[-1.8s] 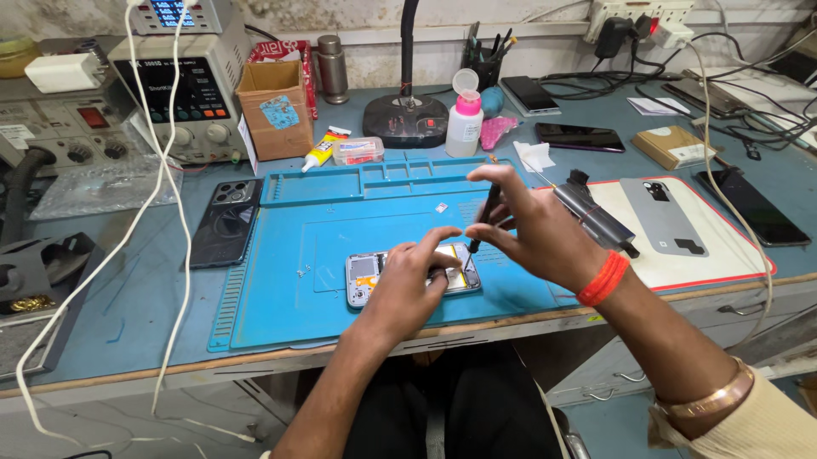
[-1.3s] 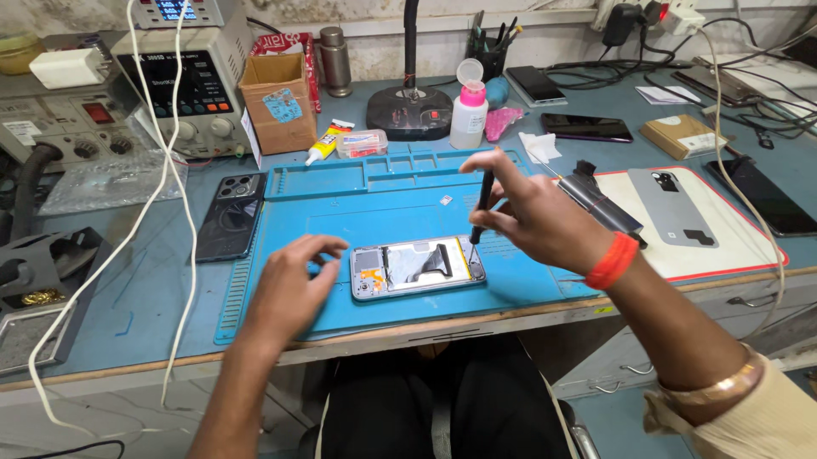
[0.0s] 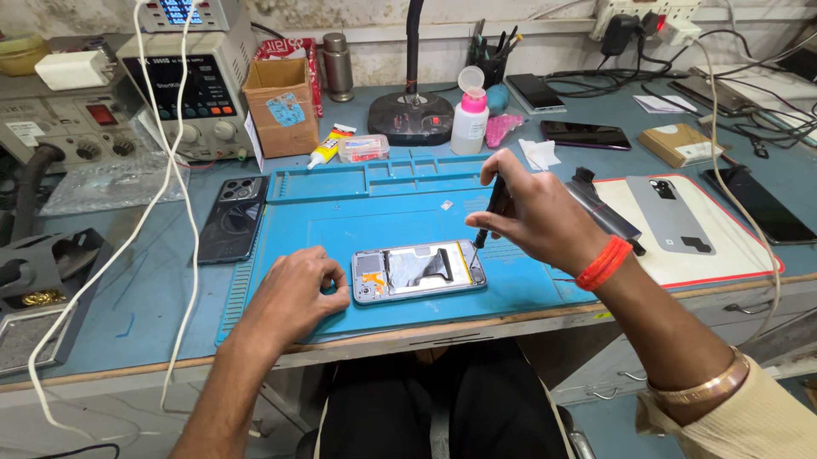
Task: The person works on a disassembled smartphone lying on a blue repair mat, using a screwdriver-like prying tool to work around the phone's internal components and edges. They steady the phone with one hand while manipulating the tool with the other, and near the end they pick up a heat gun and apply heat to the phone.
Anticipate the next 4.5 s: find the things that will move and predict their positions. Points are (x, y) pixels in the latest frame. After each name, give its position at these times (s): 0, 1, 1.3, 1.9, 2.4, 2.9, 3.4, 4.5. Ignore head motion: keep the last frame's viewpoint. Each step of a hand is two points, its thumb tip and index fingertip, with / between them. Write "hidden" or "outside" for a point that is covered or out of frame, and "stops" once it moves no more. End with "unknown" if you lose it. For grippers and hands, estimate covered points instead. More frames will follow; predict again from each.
black precision screwdriver: (489, 214) (482, 201) (482, 195) (490, 180) (482, 182) (479, 178) (470, 176) (472, 170)
left hand: (344, 291)/(338, 285) (378, 257)/(373, 254) (437, 250)/(436, 220) (447, 240)/(446, 201) (446, 243)/(448, 205) (446, 237)/(441, 195) (436, 235)/(434, 192) (440, 238)/(434, 194)
right hand: (474, 221)/(491, 183) (466, 209)/(482, 170) (469, 200)/(481, 160) (481, 182)/(500, 144) (475, 192)/(485, 147) (474, 182)/(484, 134) (467, 182)/(474, 134) (465, 178)/(475, 127)

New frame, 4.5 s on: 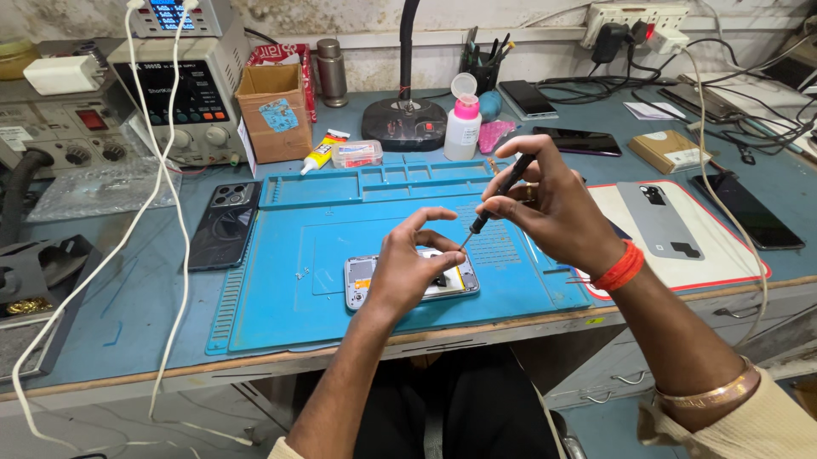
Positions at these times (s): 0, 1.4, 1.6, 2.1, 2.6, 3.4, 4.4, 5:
black precision screwdriver: (497, 198) (469, 211) (451, 212) (442, 205) (430, 215) (413, 222) (473, 184) (464, 205)
left hand: (463, 259)/(456, 217) (317, 278)/(328, 240) (280, 284)/(285, 263) (285, 306)/(283, 300) (282, 311)/(278, 312) (365, 269)/(352, 250) (438, 244)/(432, 219) (421, 269)/(442, 224)
right hand: (490, 204)/(500, 158) (455, 214)/(461, 180) (434, 218)/(436, 185) (428, 208)/(435, 173) (416, 220)/(423, 187) (401, 226)/(412, 194) (465, 191)/(477, 139) (451, 214)/(459, 171)

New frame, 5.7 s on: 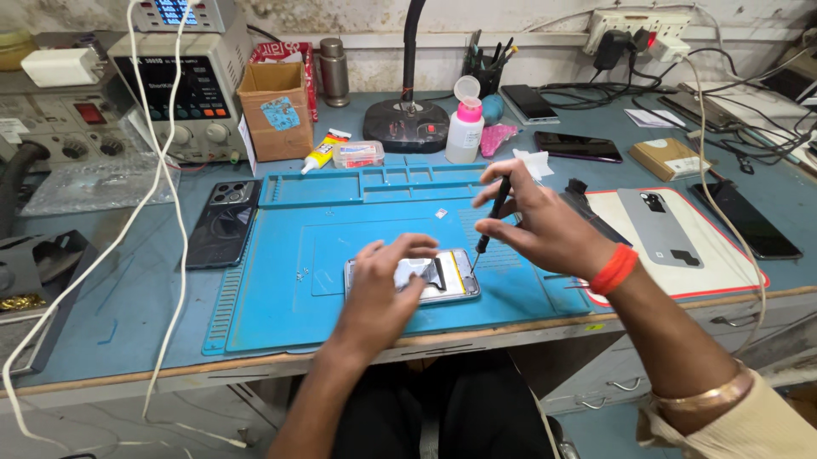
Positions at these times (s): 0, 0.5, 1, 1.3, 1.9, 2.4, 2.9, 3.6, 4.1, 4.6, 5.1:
black precision screwdriver: (493, 218) (487, 234) (496, 239) (506, 236) (493, 227) (493, 231) (505, 211) (514, 202) (515, 202) (528, 235) (550, 260)
opened light blue smartphone: (412, 278) (412, 278) (412, 278) (412, 278) (412, 278) (412, 278) (412, 278) (412, 278) (412, 278) (425, 278) (437, 291)
left hand: (418, 276)/(432, 246) (266, 291)/(270, 280) (277, 306)/(269, 297) (289, 303)/(279, 297) (297, 281)/(289, 278) (439, 289)/(446, 266) (458, 265)/(467, 238) (458, 248)/(460, 229) (460, 250)/(464, 231) (495, 287)/(507, 254) (505, 303)/(514, 271)
right hand: (477, 225)/(487, 186) (478, 242)/(479, 209) (476, 247)/(477, 204) (490, 248)/(494, 202) (479, 238)/(489, 193) (473, 239)/(489, 189) (490, 217)/(510, 173) (502, 204)/(530, 162) (501, 209)/(527, 159) (515, 249)/(521, 196) (542, 271)/(532, 226)

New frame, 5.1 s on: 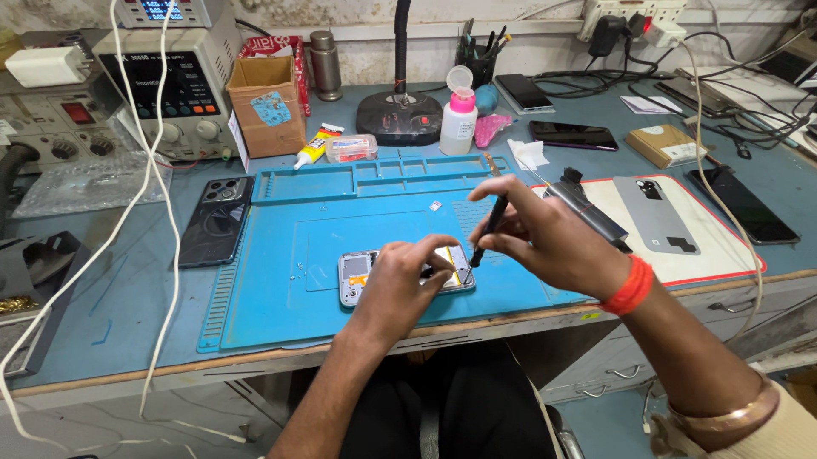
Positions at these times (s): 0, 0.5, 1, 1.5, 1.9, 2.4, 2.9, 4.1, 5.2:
black precision screwdriver: (488, 233) (472, 240) (479, 242) (469, 238) (464, 237) (430, 239) (435, 221) (415, 182) (398, 181)
opened light blue smartphone: (406, 273) (397, 280) (395, 283) (390, 279) (392, 277) (370, 281) (368, 276) (369, 266) (355, 265)
left hand: (451, 276)/(458, 245) (428, 287)/(433, 250) (431, 278)/(437, 250) (426, 286)/(433, 251) (429, 283)/(434, 252) (401, 290)/(399, 259) (400, 282)/(404, 242) (380, 247)/(399, 195) (314, 238)/(323, 194)
right hand: (480, 243)/(471, 202) (457, 255)/(461, 206) (469, 251)/(480, 209) (455, 251)/(458, 210) (447, 245)/(463, 205) (413, 254)/(424, 212) (420, 225)/(438, 176) (403, 186)/(413, 144) (389, 180)/(398, 146)

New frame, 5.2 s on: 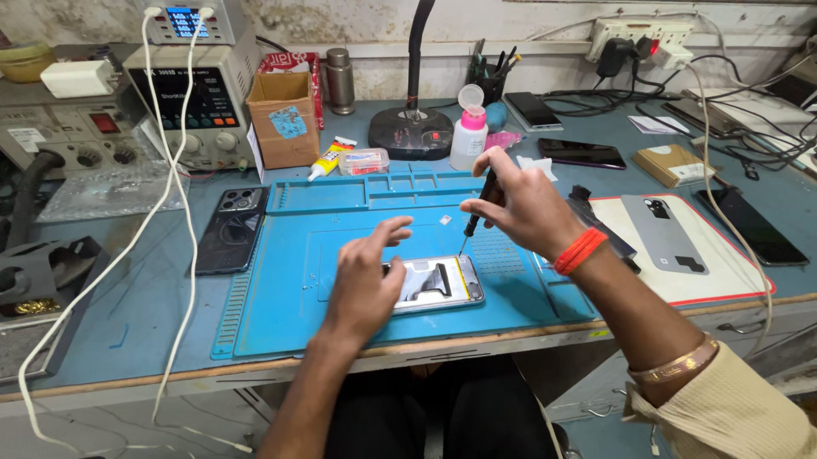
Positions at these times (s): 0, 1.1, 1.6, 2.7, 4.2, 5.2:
black precision screwdriver: (477, 208) (453, 224) (431, 228) (450, 193) hidden hidden
opened light blue smartphone: (419, 286) (401, 303) (385, 306) (408, 261) (381, 202) (381, 211)
small SIM tray: (446, 219) (446, 219) (446, 219) hidden (413, 187) (425, 193)
left hand: (397, 262)/(408, 220) (340, 287)/(342, 251) (328, 293)/(332, 258) (463, 294)/(452, 234) (433, 242)/(365, 138) (443, 245)/(373, 147)
right hand: (469, 207)/(479, 174) (450, 224)/(454, 191) (428, 228)/(444, 193) (436, 203)/(446, 195) (395, 162)/(394, 146) (406, 174)/(408, 163)

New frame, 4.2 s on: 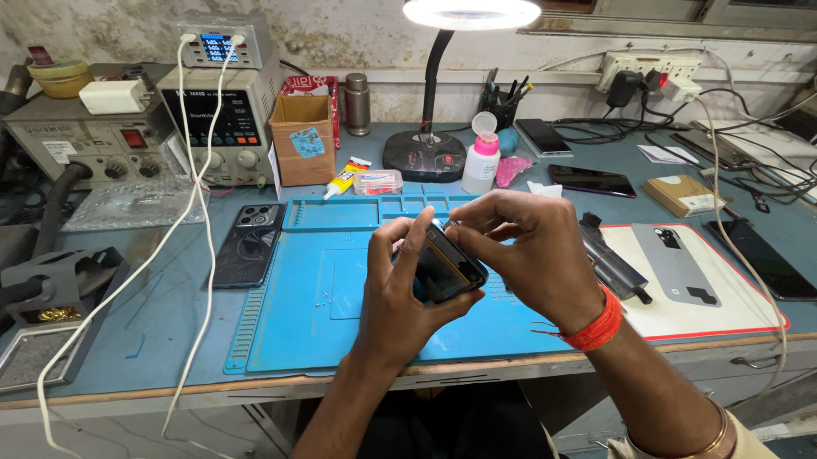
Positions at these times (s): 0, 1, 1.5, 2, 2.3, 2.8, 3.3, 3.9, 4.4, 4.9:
opened light blue smartphone: (437, 264) (438, 273) (437, 273) (449, 272) (452, 278) (452, 279) (448, 283) (446, 293) (452, 310) (484, 304)
small SIM tray: (442, 226) (456, 236) (490, 220) (482, 216) (479, 227) hidden hidden hidden hidden hidden
left hand: (480, 299)/(428, 209) (491, 303)/(437, 219) (453, 304)/(441, 213) (466, 261)/(482, 222) (471, 265)/(486, 235) (474, 265)/(488, 234) (471, 271)/(485, 237) (470, 284)/(483, 248) (474, 325)/(484, 273) (506, 339)/(499, 263)
right hand: (454, 232)/(452, 216) (465, 245)/(468, 235) (497, 226)/(489, 203) (493, 216)/(482, 201) (489, 224)/(479, 213) (498, 240)/(482, 225) (491, 254)/(480, 240) (488, 264)/(483, 247) (494, 291)/(497, 276) (531, 281)/(531, 265)

